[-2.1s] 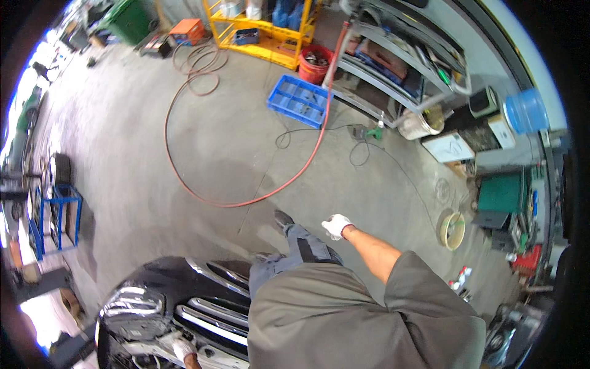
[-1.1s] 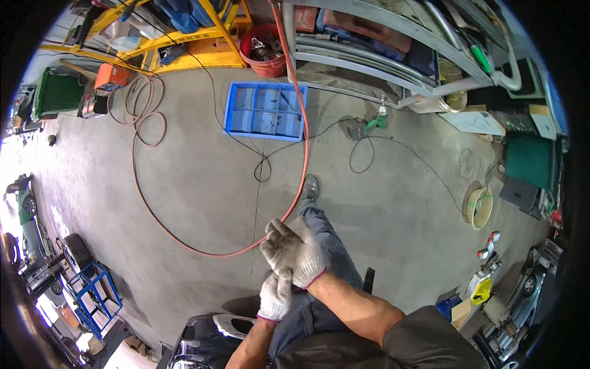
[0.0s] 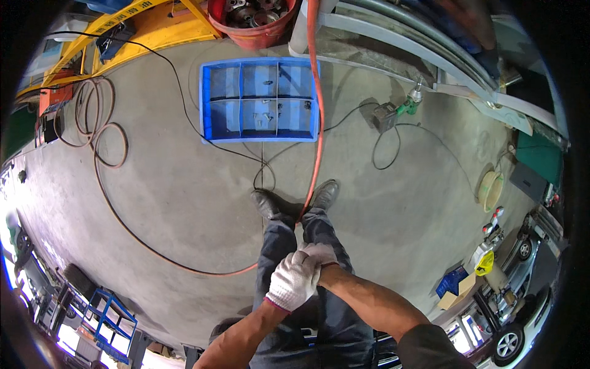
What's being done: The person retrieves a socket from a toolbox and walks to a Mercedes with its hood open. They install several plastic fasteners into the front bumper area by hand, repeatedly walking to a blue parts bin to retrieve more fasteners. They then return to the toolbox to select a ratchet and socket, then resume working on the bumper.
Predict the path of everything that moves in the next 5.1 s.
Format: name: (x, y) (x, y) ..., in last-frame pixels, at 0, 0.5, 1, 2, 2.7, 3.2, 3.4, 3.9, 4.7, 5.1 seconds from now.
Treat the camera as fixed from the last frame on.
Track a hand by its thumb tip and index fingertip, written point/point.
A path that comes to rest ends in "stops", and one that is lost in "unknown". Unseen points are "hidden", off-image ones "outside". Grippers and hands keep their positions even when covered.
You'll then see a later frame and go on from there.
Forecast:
left hand: (319, 269)/(314, 262) (315, 260)/(313, 255) (253, 115)/(248, 114) (269, 122)/(267, 119) (247, 215)/(237, 204) outside outside outside outside outside
right hand: (301, 262)/(304, 251) (296, 250)/(303, 247) (360, 165)/(361, 165) (336, 172)/(337, 175) (270, 223)/(270, 206) outside outside outside outside outside

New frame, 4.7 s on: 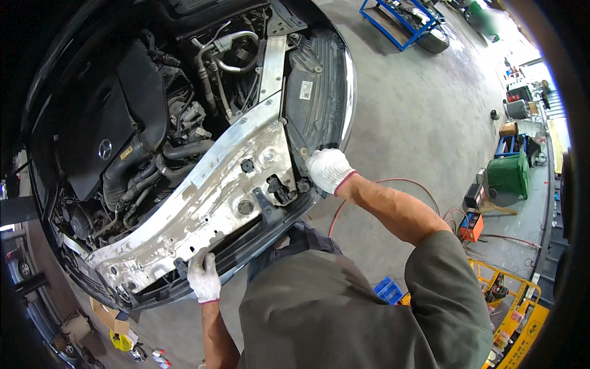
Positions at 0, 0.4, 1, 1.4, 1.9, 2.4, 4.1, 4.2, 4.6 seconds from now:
left hand: (208, 257)/(205, 252) (206, 256)/(202, 252) (198, 255)/(195, 250) (197, 256)/(195, 251) (196, 258)/(195, 252) (188, 257)/(183, 250) (119, 298)/(117, 295) stops
right hand: (314, 167)/(314, 165) (312, 167)/(318, 166) (315, 167)/(310, 154) (314, 165)/(311, 155) (312, 162)/(315, 154) (313, 165)/(317, 152) (186, 268)/(190, 264) (183, 271)/(187, 266) (171, 283)/(175, 278)

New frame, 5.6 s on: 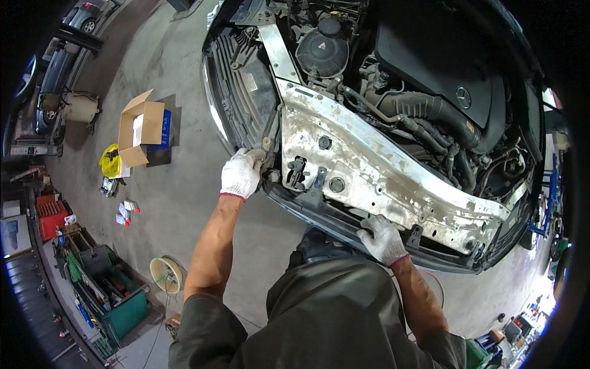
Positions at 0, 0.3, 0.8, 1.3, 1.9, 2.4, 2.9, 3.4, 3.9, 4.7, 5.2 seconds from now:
right hand: (361, 233)/(366, 226) (363, 232)/(367, 226) (363, 231)/(367, 225) (363, 231)/(367, 224) (291, 159)/(291, 155) (266, 154)/(269, 151) stops

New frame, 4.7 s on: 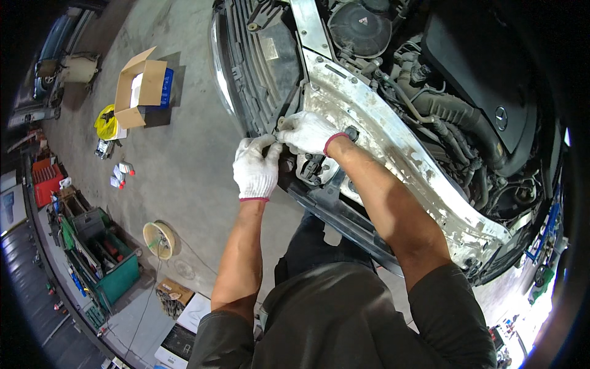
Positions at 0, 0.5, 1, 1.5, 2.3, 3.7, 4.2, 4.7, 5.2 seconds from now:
left hand: (276, 148)/(269, 138) (276, 146)/(271, 139) (277, 144)/(269, 138) (276, 146)/(271, 138) (274, 149)/(272, 140) (280, 158)/(258, 151) (280, 157)/(258, 152) (281, 157)/(257, 151) (278, 157)/(248, 145)
right hand: (281, 135)/(284, 128) (280, 134)/(282, 131) (280, 134)/(283, 132) (281, 132)/(284, 132) (286, 134)/(280, 127) (284, 139)/(286, 131) (269, 127)/(299, 123) (281, 141)/(294, 138) (283, 140)/(278, 131)

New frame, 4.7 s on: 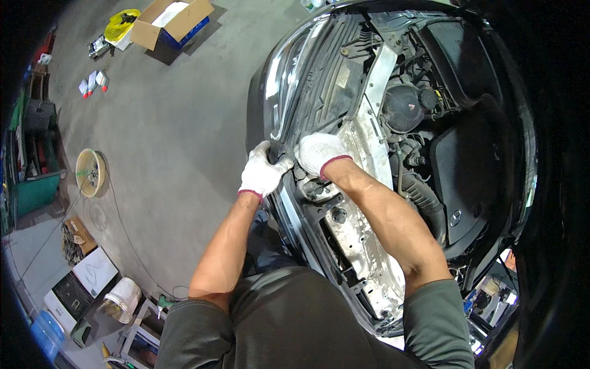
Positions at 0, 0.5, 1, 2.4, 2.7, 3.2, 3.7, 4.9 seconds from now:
left hand: (289, 162)/(266, 143) (291, 161)/(269, 135) (291, 158)/(265, 139) (292, 159)/(268, 138) (292, 158)/(268, 137) (293, 158)/(268, 137) (285, 161)/(261, 138) (290, 141)/(287, 132)
right hand: (302, 150)/(308, 153) (307, 151)/(305, 140) (301, 149)/(308, 148) (305, 150)/(308, 148) (303, 139)/(311, 147) (300, 148)/(306, 151) (324, 135)/(323, 129) (320, 272)/(329, 265)

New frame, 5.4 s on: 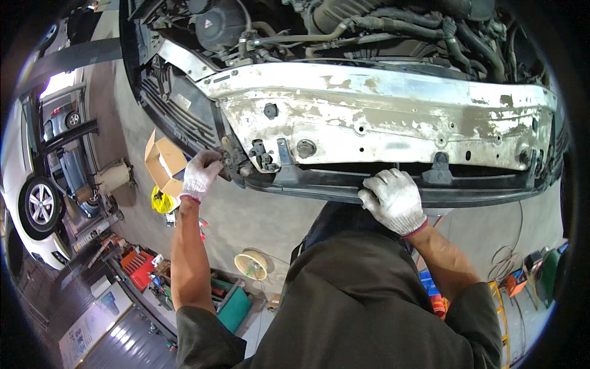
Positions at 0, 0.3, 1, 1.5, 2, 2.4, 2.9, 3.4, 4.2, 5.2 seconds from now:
left hand: (219, 162)/(219, 159) (215, 160)/(215, 158) (220, 169)/(219, 159) (229, 199)/(228, 188) (244, 220)/(245, 208) (232, 170)/(228, 150) (234, 166)/(234, 151) (237, 160)/(238, 145) (293, 171)/(293, 160) (457, 268)/(458, 260)
right hand: (365, 194)/(371, 185) (366, 193)/(372, 184) (369, 197)/(368, 170) (315, 213)/(328, 192) (246, 213)/(252, 207) (240, 191)/(247, 185) (236, 161)/(246, 157) (240, 177)/(258, 170) (316, 264)/(310, 261) (409, 298)/(406, 294)

